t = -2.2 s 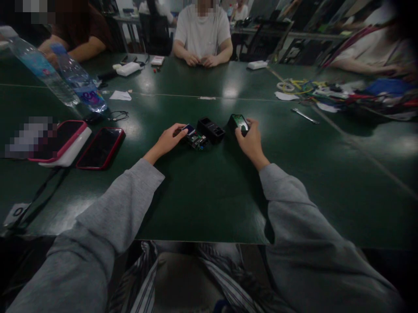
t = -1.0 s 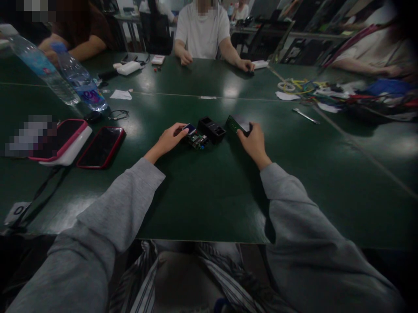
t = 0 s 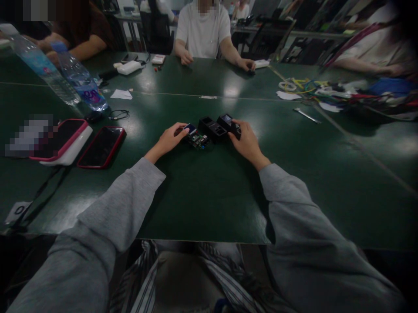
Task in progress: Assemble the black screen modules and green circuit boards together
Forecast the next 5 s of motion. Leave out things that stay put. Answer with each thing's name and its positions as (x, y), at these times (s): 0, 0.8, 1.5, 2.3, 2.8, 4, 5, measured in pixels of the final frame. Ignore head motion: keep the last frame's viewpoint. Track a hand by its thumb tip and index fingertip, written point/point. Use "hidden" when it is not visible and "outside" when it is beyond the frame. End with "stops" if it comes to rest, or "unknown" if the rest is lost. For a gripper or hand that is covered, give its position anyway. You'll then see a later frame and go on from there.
black plastic case with cutouts: (231, 127) (245, 120) (244, 120) (241, 121) (239, 122) stops
right hand: (231, 134)/(232, 121) (249, 122)/(253, 115) (247, 121)/(251, 118) (245, 121)/(247, 121) (244, 121)/(245, 122) (240, 123)/(242, 124) (240, 123)/(242, 124)

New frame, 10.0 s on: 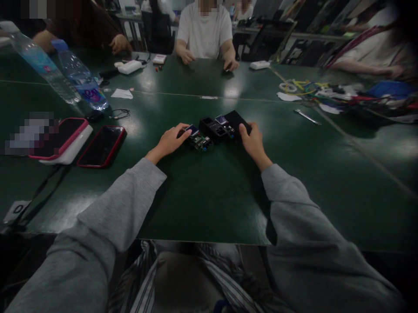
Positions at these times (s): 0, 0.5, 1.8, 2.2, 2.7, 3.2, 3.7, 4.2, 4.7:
green circuit board with small screen: (199, 139) (199, 139) (195, 137) (188, 135) stops
black plastic case with cutouts: (213, 130) (213, 130) (209, 132) (199, 133) stops
green circuit board with small screen: (225, 125) (225, 125) (217, 127) (208, 129) stops
black plastic case with cutouts: (236, 123) (236, 123) (229, 122) (223, 126) (231, 125) (227, 127) (224, 131) (225, 130) (229, 127)
left hand: (190, 131)/(190, 128) (190, 131)/(190, 129) (187, 129)/(189, 127) (181, 125)/(184, 124) stops
right hand: (241, 123)/(242, 125) (240, 123)/(242, 126) (230, 130)/(233, 124) (219, 135)/(225, 125) (233, 126)/(238, 118) (226, 137)/(232, 124) (220, 142)/(224, 129) (221, 140)/(226, 128) (228, 136)/(235, 124)

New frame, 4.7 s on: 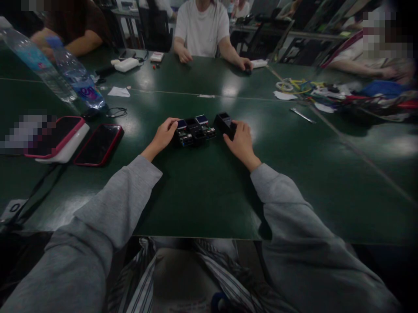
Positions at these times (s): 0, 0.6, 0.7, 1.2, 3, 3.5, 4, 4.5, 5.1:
black plastic case with cutouts: (225, 125) (229, 123) (225, 126) (226, 123) (370, 195) stops
right hand: (225, 134)/(232, 122) (231, 125)/(235, 125) (235, 123)/(236, 125) (235, 123)/(233, 123) unknown

